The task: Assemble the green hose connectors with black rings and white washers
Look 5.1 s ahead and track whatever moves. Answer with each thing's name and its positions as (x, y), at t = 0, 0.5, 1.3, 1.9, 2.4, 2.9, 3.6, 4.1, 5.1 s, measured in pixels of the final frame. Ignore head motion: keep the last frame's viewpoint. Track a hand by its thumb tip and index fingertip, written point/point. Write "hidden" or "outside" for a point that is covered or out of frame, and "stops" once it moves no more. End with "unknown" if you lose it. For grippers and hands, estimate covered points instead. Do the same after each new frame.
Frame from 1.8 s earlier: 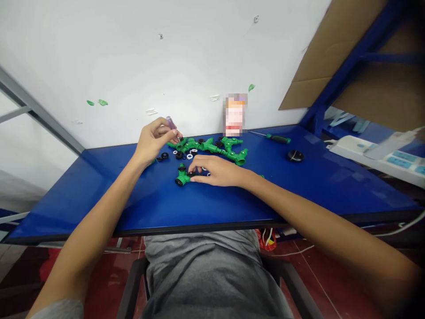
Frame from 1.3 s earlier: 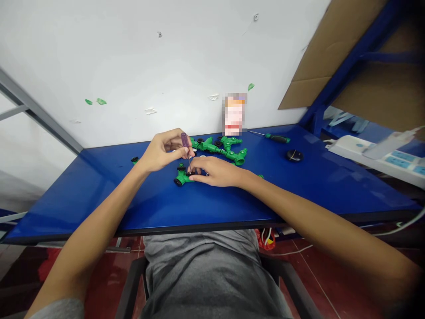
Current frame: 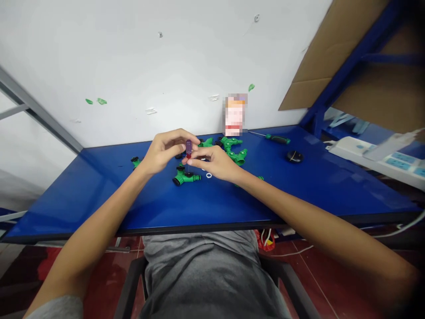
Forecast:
left hand: (188, 146)/(198, 144) (201, 151)/(202, 142) (199, 147)/(196, 145) (199, 149)/(202, 144) (198, 147)/(199, 140) (200, 148)/(201, 141) (201, 150)/(204, 146) (200, 146)/(203, 146) (193, 137)/(197, 135)
right hand: (185, 162)/(185, 165) (182, 167)/(188, 163) (186, 183)/(185, 176) stops

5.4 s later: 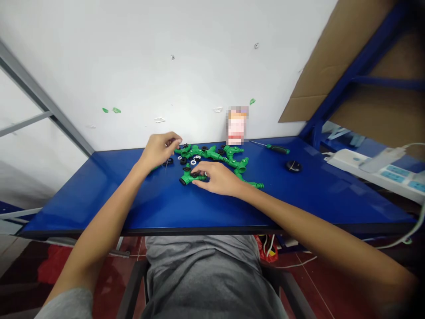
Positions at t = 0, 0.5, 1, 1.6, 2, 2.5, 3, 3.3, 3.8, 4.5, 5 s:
purple-handled screwdriver: (169, 152) (157, 176) stops
green Y-shaped hose connector: (191, 177) (197, 163) (202, 157) (204, 155) (203, 156) (205, 153) (204, 157) (202, 155) (201, 153) (202, 152) (205, 163)
left hand: (182, 140)/(182, 143) (179, 163)/(179, 161) (196, 152)/(197, 152) (199, 163)/(204, 155) (202, 165)/(199, 159) (200, 157)/(193, 159) (198, 161)/(203, 157) (198, 158)/(196, 157) (200, 153)/(191, 159) (193, 147)/(192, 150) (202, 161)/(207, 154)
right hand: (193, 182)/(191, 176) (201, 166)/(197, 163) (206, 157)/(209, 144) (206, 151)/(203, 155) (207, 152)/(204, 157) (205, 151)/(204, 151) (200, 165)/(199, 161) (197, 163)/(195, 156) (197, 164)/(196, 152) (202, 158)/(200, 153) (203, 164)/(202, 166)

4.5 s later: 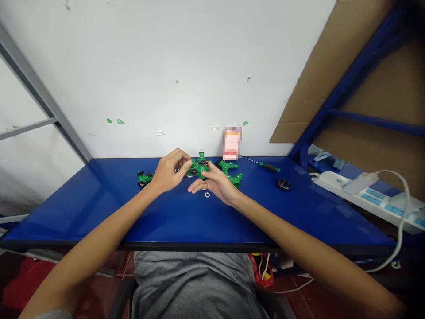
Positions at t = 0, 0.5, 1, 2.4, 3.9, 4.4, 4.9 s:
green Y-shaped hose connector: (199, 167) (201, 177) (203, 188) (196, 162) (197, 165) (198, 167) (197, 170)
left hand: (191, 161)/(190, 164) (199, 175)/(204, 168) (196, 180)/(210, 188) (194, 167)/(193, 162) (199, 170)/(201, 162) (199, 172)/(202, 164) (199, 174)/(204, 167)
right hand: (199, 172)/(197, 167) (200, 178)/(198, 180) (203, 188)/(196, 188) (206, 169)/(203, 161) (203, 172)/(199, 160) (204, 175)/(198, 160) (200, 170)/(199, 165)

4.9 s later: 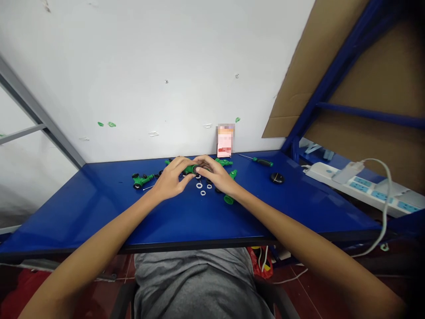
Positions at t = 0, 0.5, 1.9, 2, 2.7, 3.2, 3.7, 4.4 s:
green Y-shaped hose connector: (191, 169) (193, 171) (193, 167) (192, 165) (192, 165) (194, 177) (197, 182) (193, 178)
left hand: (193, 173)/(198, 166) (193, 174)/(200, 167) (190, 170)/(196, 163) (188, 169)/(195, 163) (191, 170)/(190, 166) (204, 184)/(189, 178) (209, 187)/(189, 181) (207, 177)/(179, 181)
right hand: (195, 169)/(193, 164) (195, 171)/(195, 165) (197, 178)/(200, 164) (198, 178)/(199, 165) (195, 176)/(190, 171) (195, 179)/(188, 176) (205, 181)/(186, 176) (192, 188)/(183, 173)

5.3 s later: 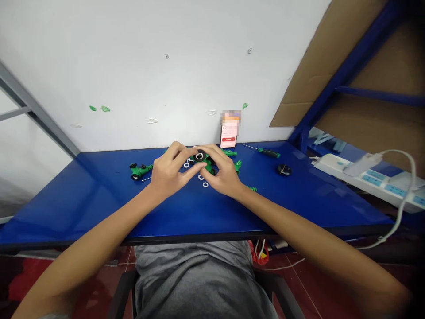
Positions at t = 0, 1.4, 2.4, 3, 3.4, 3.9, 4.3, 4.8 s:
green Y-shaped hose connector: (205, 162) (203, 161) (201, 160) (194, 155) (190, 153) (190, 150) (189, 150) (184, 156)
left hand: (203, 161)/(197, 153) (201, 168)/(195, 162) (197, 167)/(200, 158) (187, 160)/(185, 154) (185, 159)/(182, 151) (188, 155)/(183, 147) (186, 157)/(179, 148) (177, 163)/(184, 149)
right hand: (201, 164)/(193, 151) (198, 168)/(189, 156) (198, 166)/(197, 157) (197, 164)/(197, 152) (198, 163)/(199, 155) (200, 159)/(200, 153) (199, 160)/(199, 155) (192, 180)/(187, 168)

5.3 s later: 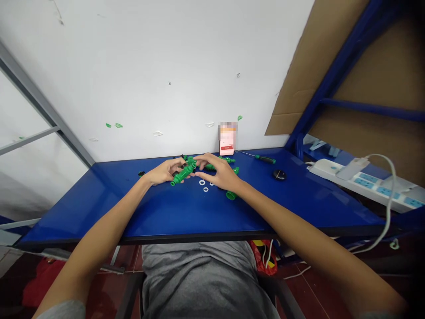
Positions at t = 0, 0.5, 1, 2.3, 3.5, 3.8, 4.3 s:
green Y-shaped hose connector: (184, 171) (183, 170) (186, 169) (180, 180) (159, 180) stops
left hand: (184, 182)/(186, 170) (185, 179)/(188, 169) (181, 171)/(184, 163) (182, 174)/(179, 178) (174, 169)/(173, 167) (170, 163)/(175, 157) (170, 157)/(172, 155)
right hand: (196, 174)/(193, 162) (194, 177)/(191, 175) (197, 175)/(195, 170) (199, 173)/(198, 172) (205, 171)/(202, 163) (205, 171)/(201, 163) (205, 167)/(202, 160)

